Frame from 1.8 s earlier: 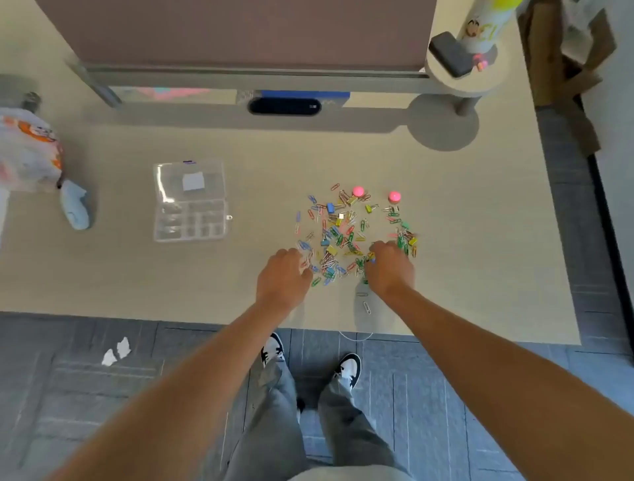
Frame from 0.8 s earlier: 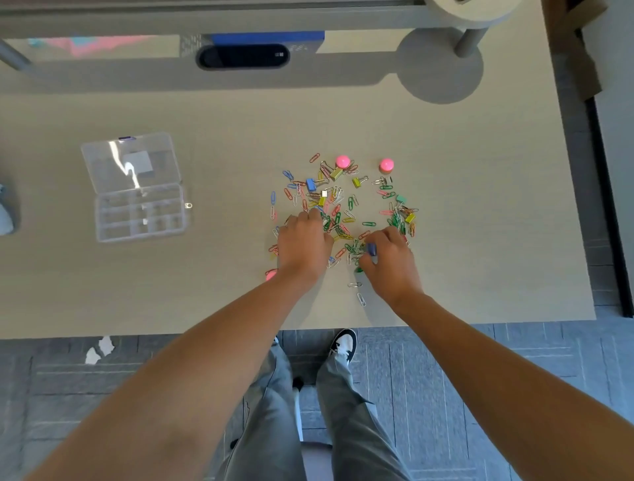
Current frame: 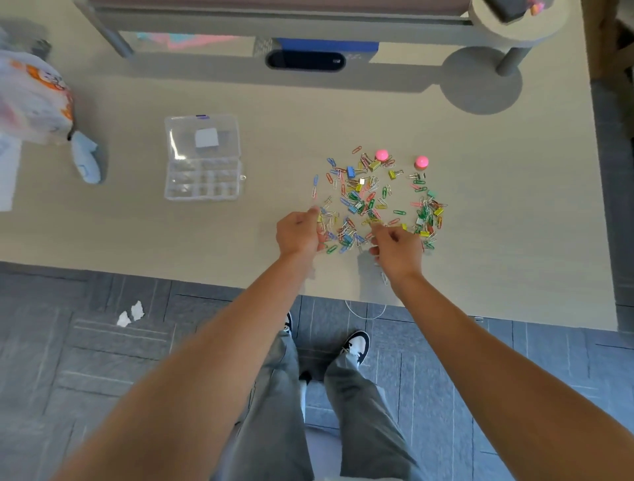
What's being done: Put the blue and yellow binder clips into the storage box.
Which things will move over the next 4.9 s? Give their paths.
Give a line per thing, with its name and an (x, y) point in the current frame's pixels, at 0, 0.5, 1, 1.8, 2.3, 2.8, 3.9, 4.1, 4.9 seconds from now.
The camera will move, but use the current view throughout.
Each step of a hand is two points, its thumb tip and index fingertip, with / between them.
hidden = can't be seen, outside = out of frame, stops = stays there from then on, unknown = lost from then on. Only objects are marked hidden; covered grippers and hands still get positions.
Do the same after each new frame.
blue binder clip: (343, 224) (306, 219) (267, 223) (225, 202) (218, 204) stops
yellow binder clip: (320, 218) (241, 226) (226, 239) (217, 232) (212, 227) (204, 238) (198, 197) (204, 195) hidden
left hand: (315, 208)/(317, 224) (242, 229)/(247, 224) (225, 237)/(229, 233) (212, 216)/(216, 214) (206, 229)/(212, 221) (200, 235)/(202, 238) (198, 195)/(202, 198) (205, 192)/(209, 193) (201, 216)/(207, 208)
right hand: (376, 224)/(371, 238) (301, 224)/(305, 218) (268, 221)/(268, 216) (229, 196)/(230, 192) (219, 194)/(220, 195) (224, 197)/(224, 195) (230, 191)/(234, 199) (231, 196)/(236, 204) (228, 206)/(222, 201)

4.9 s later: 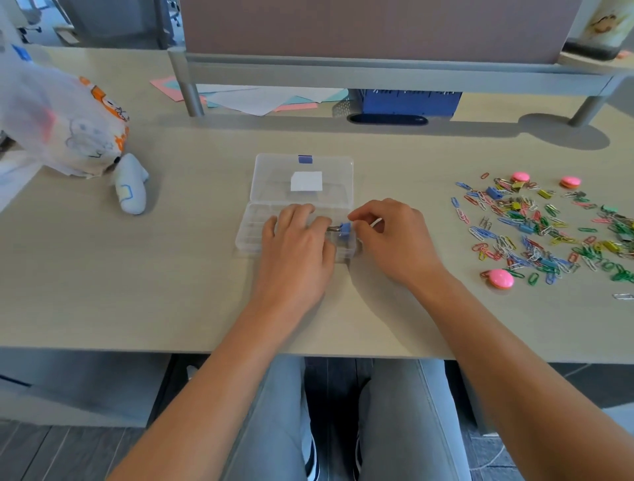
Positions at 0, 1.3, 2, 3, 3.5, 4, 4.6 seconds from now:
blue binder clip: (493, 192) (493, 192) (497, 192) (427, 192) (302, 210) (303, 212) (323, 225)
yellow binder clip: (532, 185) (532, 185) (524, 180) (493, 185) (363, 212) (347, 228) (346, 229)
left hand: (319, 238)/(320, 232) (499, 236)/(478, 225) (505, 187)/(489, 182) (430, 204)/(430, 185) (302, 220)/(308, 201) (297, 219)/(304, 202) (319, 227)/(322, 209)
right hand: (362, 222)/(349, 217) (567, 233)/(551, 233) (519, 179)/(528, 188) (489, 193)/(495, 187) (363, 213)/(367, 210) (345, 217)/(346, 218) (367, 213)/(364, 218)

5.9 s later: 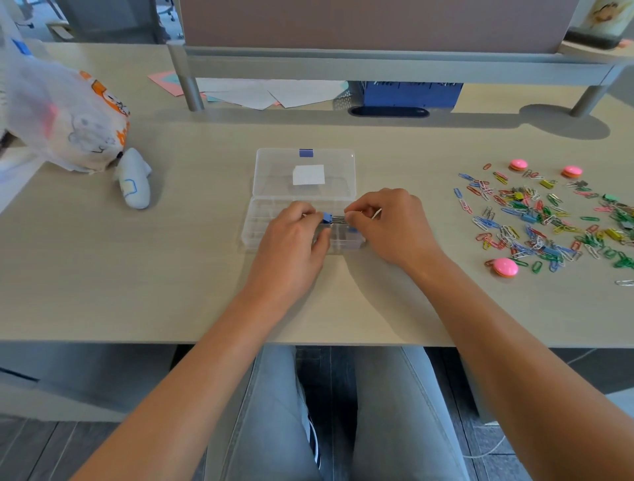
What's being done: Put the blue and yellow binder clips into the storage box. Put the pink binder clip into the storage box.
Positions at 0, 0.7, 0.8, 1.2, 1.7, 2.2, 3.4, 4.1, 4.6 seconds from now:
left hand: (324, 228)/(322, 222) (322, 229)/(321, 219) (321, 229)/(322, 218) (321, 228)/(320, 206) (324, 227)/(320, 202) (320, 229)/(304, 204) (321, 236)/(323, 210) (368, 228)/(364, 198) (524, 268)/(501, 254)
right hand: (353, 213)/(347, 214) (347, 216)/(341, 219) (347, 216)/(342, 219) (347, 213)/(342, 218) (348, 210)/(344, 213) (340, 213)/(340, 215) (361, 224)/(354, 217) (409, 225)/(405, 214) (597, 244)/(585, 239)

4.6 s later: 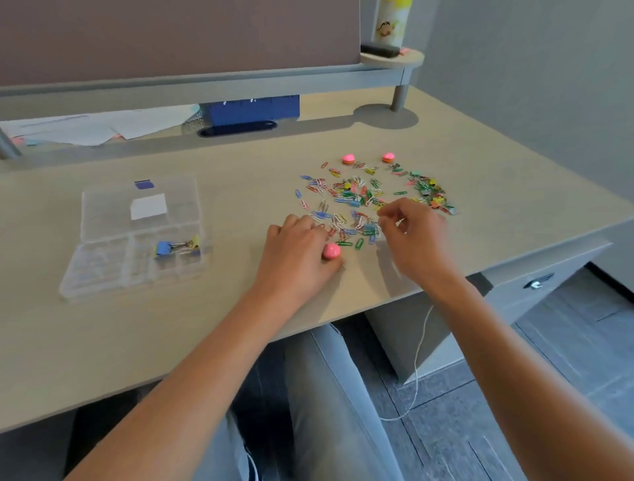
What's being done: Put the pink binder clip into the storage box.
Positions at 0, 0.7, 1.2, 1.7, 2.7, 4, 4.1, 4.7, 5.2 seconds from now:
round pink magnet: (331, 251) (360, 169) (363, 158) (361, 159) (344, 159) (171, 221) (172, 223) (226, 232) (226, 232)
round pink magnet: (349, 159) (349, 159) (351, 158) (349, 158) (334, 155) (161, 220) (162, 222) (156, 225) (156, 239)
round pink magnet: (388, 157) (389, 154) (386, 160) (386, 153) (371, 154) (201, 220) (201, 221) (198, 231) (197, 229)
clear plastic storage box: (138, 236) (138, 236) (138, 236) (138, 236) (138, 236) (138, 236) (138, 236) (138, 236) (154, 233)
left hand: (340, 249)/(326, 241) (367, 170)/(360, 167) (367, 160)/(364, 158) (366, 155)/(359, 157) (345, 158)/(345, 154) (163, 225)/(165, 220) (163, 226)/(166, 222) (148, 228)/(163, 218) (141, 240)/(147, 234)
right hand: (386, 215)/(380, 213) (397, 162)/(388, 157) (390, 158)/(391, 158) (389, 148)/(388, 150) (370, 148)/(371, 149) (190, 221)/(181, 210) (190, 220)/(181, 210) (196, 218)/(185, 212) (195, 221)/(185, 216)

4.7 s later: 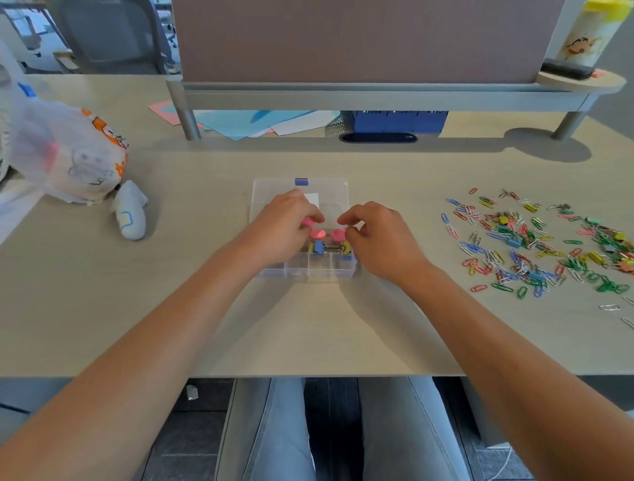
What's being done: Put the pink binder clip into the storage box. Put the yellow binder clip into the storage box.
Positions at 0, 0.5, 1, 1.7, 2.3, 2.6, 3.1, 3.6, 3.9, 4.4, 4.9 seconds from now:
round pink magnet: (307, 222) (305, 235) (356, 246) stops
round pink magnet: (338, 235) (338, 234) (395, 247) stops
clear plastic storage box: (300, 228) (300, 228) (337, 234) (351, 235) (336, 238) stops
small light blue binder clip: hidden hidden hidden hidden hidden hidden hidden hidden (534, 275) (536, 272) (580, 235)
small light blue binder clip: (514, 243) (514, 243) (514, 243) (514, 243) (514, 243) (514, 243) (514, 243) (514, 243) (514, 243) (515, 233) (515, 222)
left hand: (309, 226)/(320, 219) (303, 237)/(305, 231) (350, 260)/(339, 255) (373, 253)/(364, 246) (513, 296)/(489, 273) (506, 279)/(496, 263) (509, 265)/(500, 244) (507, 253)/(504, 232) (510, 244)/(503, 230) (524, 242)/(514, 245) (522, 213)/(530, 218)
right hand: (352, 226)/(340, 218) (352, 229)/(341, 222) (394, 249)/(386, 242) (408, 258)/(401, 239) (572, 300)/(567, 282) (556, 282)/(554, 268) (541, 265)/(540, 274) (533, 277)/(546, 281) (553, 266)/(543, 262) (550, 277)/(546, 268) (596, 243)/(591, 245)

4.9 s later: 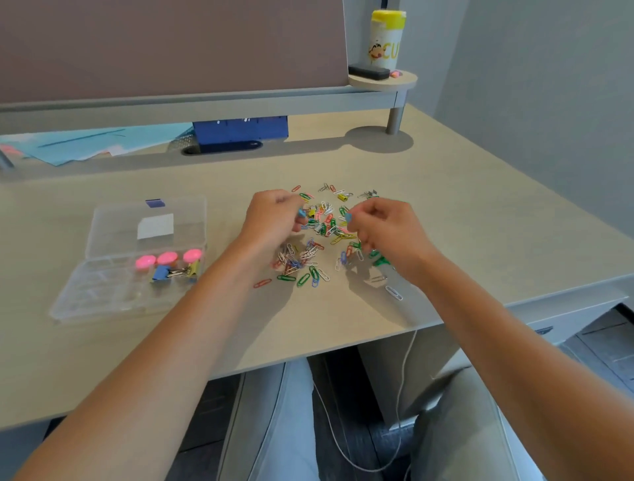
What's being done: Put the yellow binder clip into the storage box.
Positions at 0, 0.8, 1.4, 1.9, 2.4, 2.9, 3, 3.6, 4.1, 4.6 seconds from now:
small light blue binder clip: (301, 213) hidden hidden (373, 216) hidden hidden hidden hidden hidden hidden
small yellow binder clip: hidden (385, 235) (380, 219) (375, 204) (354, 221) hidden hidden hidden (356, 194) (301, 208)
small orange binder clip: hidden (404, 239) (407, 236) (445, 224) hidden hidden hidden hidden hidden hidden
small yellow binder clip: hidden hidden hidden (413, 232) (410, 232) (435, 221) (440, 219) (472, 204) (428, 194) (411, 190)
small yellow binder clip: hidden (409, 212) (409, 212) (409, 212) (409, 212) (409, 212) (409, 212) (384, 193) (361, 177) (304, 194)
left hand: (297, 203)/(308, 207) (377, 219)/(378, 222) (384, 224)/(385, 225) (374, 197)/(390, 195) (362, 213)/(376, 204) (397, 196)/(403, 195) (402, 202)/(409, 200) (419, 205)/(419, 203) (359, 180)/(364, 177) (311, 197)/(320, 187)
right hand: (353, 222)/(352, 224) (410, 234)/(407, 226) (411, 237)/(409, 231) (448, 208)/(427, 204) (418, 222)/(410, 228) (409, 227)/(408, 226) (411, 227)/(408, 227) (470, 206)/(463, 215) (419, 185)/(405, 189) (387, 193)/(406, 200)

